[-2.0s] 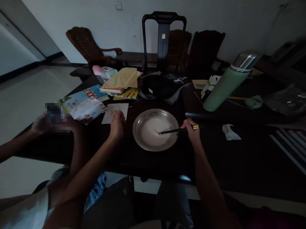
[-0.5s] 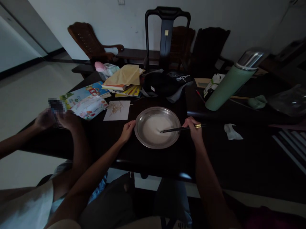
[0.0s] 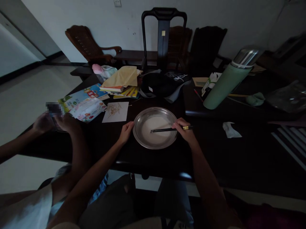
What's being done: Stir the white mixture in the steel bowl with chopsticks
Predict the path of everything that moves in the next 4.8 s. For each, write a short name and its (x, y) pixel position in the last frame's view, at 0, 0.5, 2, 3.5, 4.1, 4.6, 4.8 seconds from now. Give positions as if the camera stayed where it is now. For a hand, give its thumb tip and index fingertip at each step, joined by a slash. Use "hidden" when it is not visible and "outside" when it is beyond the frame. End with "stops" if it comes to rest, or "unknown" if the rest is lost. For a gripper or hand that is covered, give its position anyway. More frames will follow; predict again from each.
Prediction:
black chopsticks with gold bands: (172, 130) (176, 125) (178, 125) (179, 125) (173, 129) (178, 125) (175, 129)
right hand: (176, 123)/(175, 129) (179, 120)/(178, 126) (181, 120)/(179, 126) (182, 119)/(180, 126) (177, 122)/(176, 128) (181, 119)/(179, 126) (179, 122)/(177, 128)

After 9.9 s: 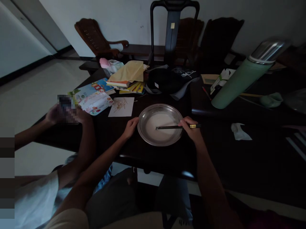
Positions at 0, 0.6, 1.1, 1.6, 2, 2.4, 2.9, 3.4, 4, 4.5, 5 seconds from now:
black chopsticks with gold bands: (179, 127) (187, 127) (177, 126) (186, 124) (186, 124) (188, 126) (180, 128) (182, 123) (180, 127) (182, 123) (186, 128)
right hand: (182, 121)/(181, 127) (190, 117)/(187, 125) (181, 121)/(180, 127) (190, 117)/(187, 125) (189, 117)/(186, 125) (192, 116)/(189, 125) (183, 120)/(181, 127) (186, 119)/(184, 124) (184, 120)/(182, 127) (187, 118)/(184, 124) (189, 117)/(187, 126)

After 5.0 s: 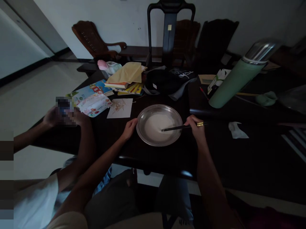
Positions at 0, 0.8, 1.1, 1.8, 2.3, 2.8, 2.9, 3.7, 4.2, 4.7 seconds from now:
black chopsticks with gold bands: (184, 127) (177, 127) (181, 127) (183, 127) (176, 125) (185, 124) (184, 126) (177, 125) (185, 125) (178, 127)
right hand: (187, 117)/(185, 125) (181, 119)/(180, 126) (184, 118)/(182, 126) (185, 117)/(184, 125) (180, 120)/(178, 125) (188, 116)/(186, 124) (186, 117)/(184, 125) (181, 120)/(180, 125) (187, 116)/(185, 124) (182, 120)/(180, 126)

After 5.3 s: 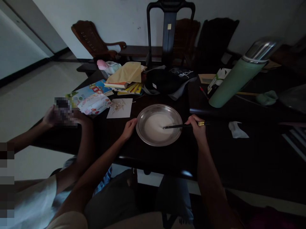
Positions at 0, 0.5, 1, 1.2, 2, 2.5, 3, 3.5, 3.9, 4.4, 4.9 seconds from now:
black chopsticks with gold bands: (185, 125) (176, 126) (184, 123) (176, 126) (176, 124) (185, 124) (183, 127) (175, 124) (175, 124) (180, 122) (186, 124)
right hand: (187, 116)/(185, 125) (181, 120)/(179, 126) (187, 116)/(184, 124) (181, 120)/(179, 126) (180, 120)/(179, 125) (188, 116)/(186, 124) (186, 117)/(183, 126) (178, 121)/(178, 126) (178, 120)/(177, 125) (184, 117)/(182, 123) (189, 115)/(187, 123)

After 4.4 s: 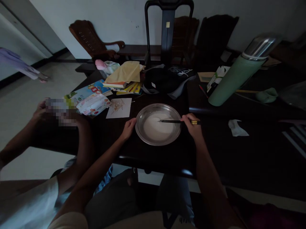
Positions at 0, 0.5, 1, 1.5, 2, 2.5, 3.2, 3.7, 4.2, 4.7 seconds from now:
black chopsticks with gold bands: (179, 122) (185, 123) (182, 126) (175, 127) (177, 122) (182, 121) (175, 124) (183, 122) (183, 125) (175, 126)
left hand: (137, 119)/(137, 125) (137, 119)/(137, 125) (137, 119)/(136, 125) (137, 119)/(137, 125) (137, 119)/(136, 125) (137, 119)/(136, 125) (140, 123)/(139, 111) (139, 123)/(141, 113) (140, 123)/(141, 112) unknown

